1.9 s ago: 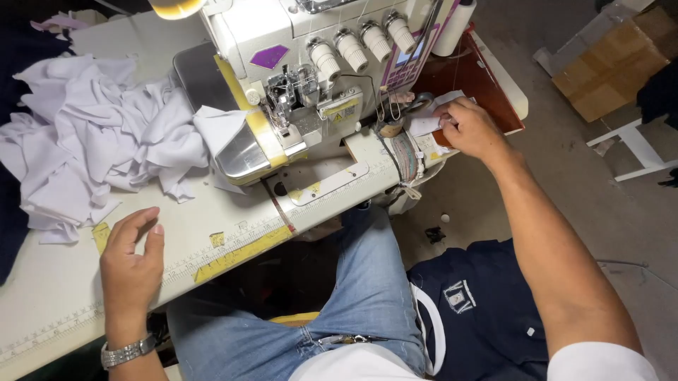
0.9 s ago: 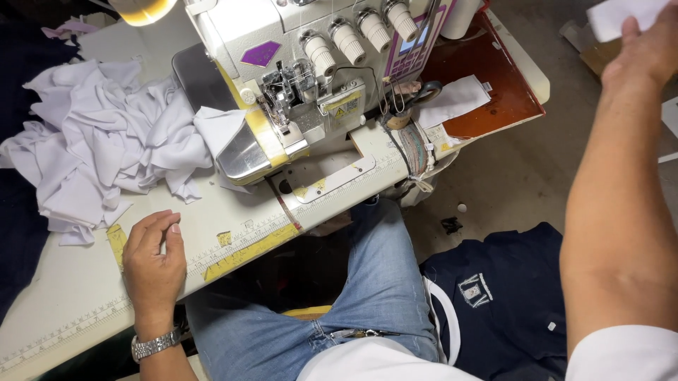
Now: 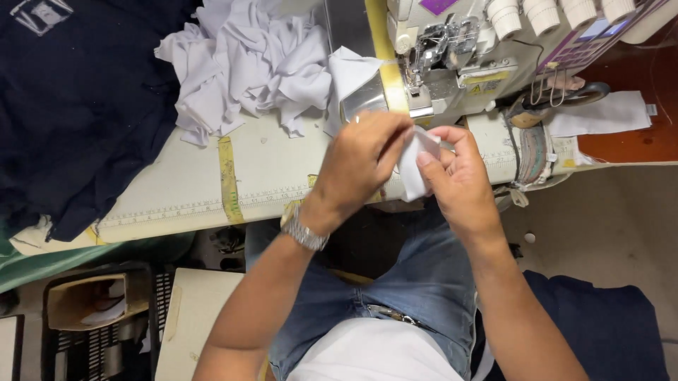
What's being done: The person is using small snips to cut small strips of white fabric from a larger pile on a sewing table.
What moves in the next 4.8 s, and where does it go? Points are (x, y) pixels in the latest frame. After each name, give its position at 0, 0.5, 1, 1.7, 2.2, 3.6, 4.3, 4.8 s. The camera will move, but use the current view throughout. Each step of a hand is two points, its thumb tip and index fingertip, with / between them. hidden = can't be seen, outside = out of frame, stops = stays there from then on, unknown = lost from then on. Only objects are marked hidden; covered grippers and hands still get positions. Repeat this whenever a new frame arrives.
white fabric strip: (417, 161) (416, 141) (406, 97) (348, 75) (348, 117) (476, 98) (655, 128) (612, 92)
left hand: (413, 132)/(417, 126) (410, 94)/(409, 89) (379, 41)/(378, 33) (291, 87)/(289, 67) (308, 163)/(316, 140) (372, 59)/(370, 69) (309, 128)/(304, 121) (297, 155)/(299, 143)
right hand: (418, 154)/(428, 133) (429, 156)/(428, 140) (422, 126)/(414, 117) (412, 146)/(412, 116) (380, 152)/(383, 115) (494, 102)/(502, 103) (654, 136)/(667, 103) (646, 96)/(658, 68)

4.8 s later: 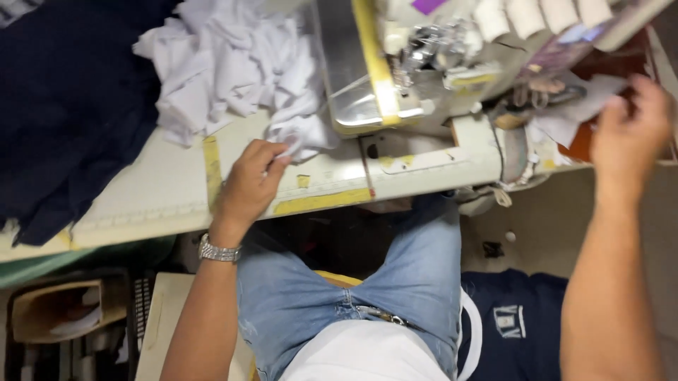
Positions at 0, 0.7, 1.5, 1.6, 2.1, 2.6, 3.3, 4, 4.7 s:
white fabric strip: (591, 99) (563, 125) (563, 125) (563, 125) hidden hidden hidden hidden hidden
small black thread snips: hidden hidden (324, 152) (311, 148) (356, 233) (314, 256) (359, 205) (350, 253) (302, 237)
bunch of white fabric pieces: hidden hidden hidden hidden (283, 236) (262, 285) (293, 263) (276, 266) (285, 229)
pile of chained white fabric pieces: (231, 66) (231, 66) (231, 66) (231, 66) (257, 108) (280, 138) (282, 125) (259, 133) (256, 128)
left hand: (286, 158)/(287, 146) (287, 160)/(288, 152) (281, 172)/(278, 164) (281, 171)/(280, 163) (277, 254)/(278, 246) (274, 292)/(267, 265) (293, 256)/(301, 257) (252, 256)/(274, 264) (282, 238)/(283, 221)
right hand: (622, 104)/(633, 78) outside (330, 162)/(326, 144) (320, 158)/(314, 144) (355, 245)/(357, 224) (315, 267)/(316, 249) (350, 213)/(360, 202) (346, 265)/(344, 243) (309, 245)/(303, 238)

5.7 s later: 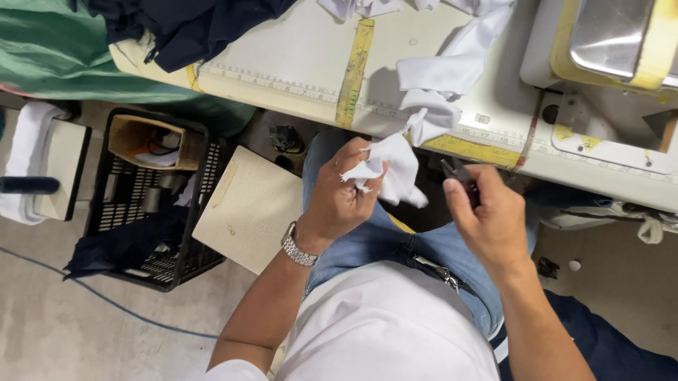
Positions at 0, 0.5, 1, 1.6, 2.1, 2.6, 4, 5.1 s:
small black thread snips: (460, 178) (423, 173) (470, 167) (487, 161) (466, 162) (474, 142) (396, 183) (424, 174)
bunch of white fabric pieces: (388, 171) (385, 180) (398, 165) (438, 167) (431, 172) (421, 189) (333, 201) (346, 199)
pile of chained white fabric pieces: (466, 13) (450, 7) stops
left hand: (381, 168)/(378, 152) (409, 179)/(400, 135) (408, 172)/(402, 169) (427, 161)/(448, 136) (437, 167)/(460, 126) (421, 200)/(442, 177) (395, 187)/(397, 159) (395, 190)/(397, 173)
right hand: (451, 184)/(460, 177) (411, 177)/(423, 169) (458, 173)/(475, 166) (483, 168)/(480, 162) (454, 166)/(465, 156) (462, 147)/(473, 138) (396, 194)/(396, 187) (421, 181)/(427, 175)

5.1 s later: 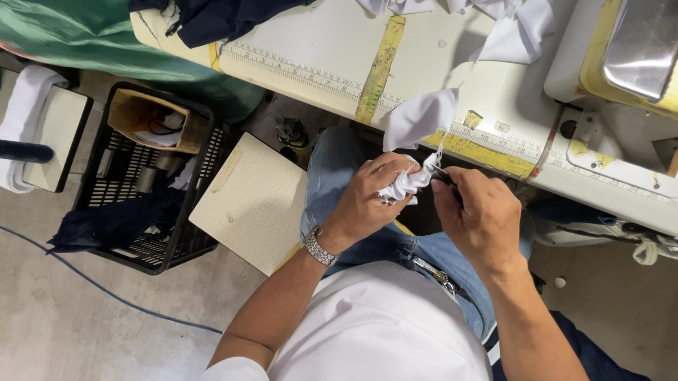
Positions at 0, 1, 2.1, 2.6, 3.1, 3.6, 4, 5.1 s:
small black thread snips: (443, 176) (498, 124) (530, 113) (508, 93) (459, 183) (450, 148) (497, 142) (445, 144)
bunch of white fabric pieces: (408, 182) (423, 151) (283, 200) (231, 231) stops
bunch of white fabric pieces: hidden hidden (491, 55) (491, 55) (434, 176) (432, 175) (421, 135) (354, 166)
left hand: (415, 188)/(420, 171) (431, 158)/(437, 140) (287, 194)/(280, 182) (297, 174)/(284, 149) (448, 154)/(452, 145) (425, 171)/(433, 149) (421, 148)/(431, 133) (357, 151)/(359, 126)
right hand: (439, 182)/(446, 177) (492, 135)/(509, 124) (519, 119)/(527, 105) (498, 100)/(517, 68) (435, 186)/(448, 181) (447, 158)/(454, 136) (487, 150)/(485, 140) (436, 152)/(445, 139)

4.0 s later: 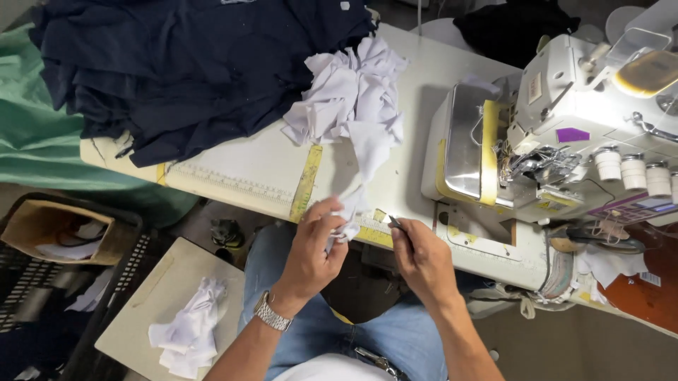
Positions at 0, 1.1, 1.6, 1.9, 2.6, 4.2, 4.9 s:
small black thread snips: (397, 225) (362, 230) (338, 231) (359, 207) (365, 204) hidden (423, 220)
bunch of white fabric pieces: (343, 224) (293, 251) (328, 240) (331, 251) (329, 243) (204, 290) (195, 311)
left hand: (343, 233)/(349, 222) (294, 239)/(294, 220) (330, 234)/(335, 211) (325, 254)/(333, 233) (335, 245)/(338, 237) (224, 289)/(204, 267) (361, 182)/(358, 188)
right hand: (392, 232)/(390, 225) (356, 236)/(362, 226) (339, 238)/(338, 231) (356, 215)/(362, 205) (363, 213)/(370, 201) unknown

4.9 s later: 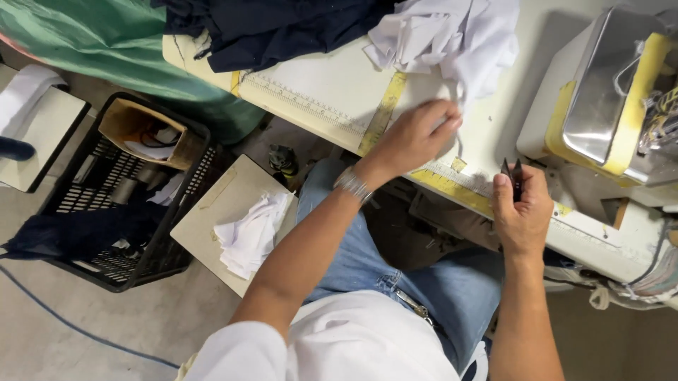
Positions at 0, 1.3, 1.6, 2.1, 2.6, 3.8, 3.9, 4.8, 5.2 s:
small black thread snips: (515, 180) (443, 187) (463, 193) (453, 177) (461, 189) (452, 171) (455, 180) (444, 188) (438, 157)
bunch of white fabric pieces: (456, 111) (413, 210) (434, 186) (417, 218) (431, 198) (420, 211) (414, 209) (425, 192) (414, 192)
left hand: (456, 122)/(450, 130) (407, 204)/(416, 187) (423, 183)/(434, 174) (403, 223)/(415, 209) (414, 198)/(436, 184) (400, 219)/(415, 207) (402, 214)/(424, 183) (425, 195)/(445, 161) (404, 201)/(423, 185)
right hand: (500, 178)/(509, 171) (432, 193)/(444, 183) (452, 197)/(454, 190) (445, 182)/(457, 176) (460, 194)/(455, 190) (448, 178)/(457, 170) (450, 184)/(455, 176) (440, 196)/(443, 188) (439, 162)/(451, 162)

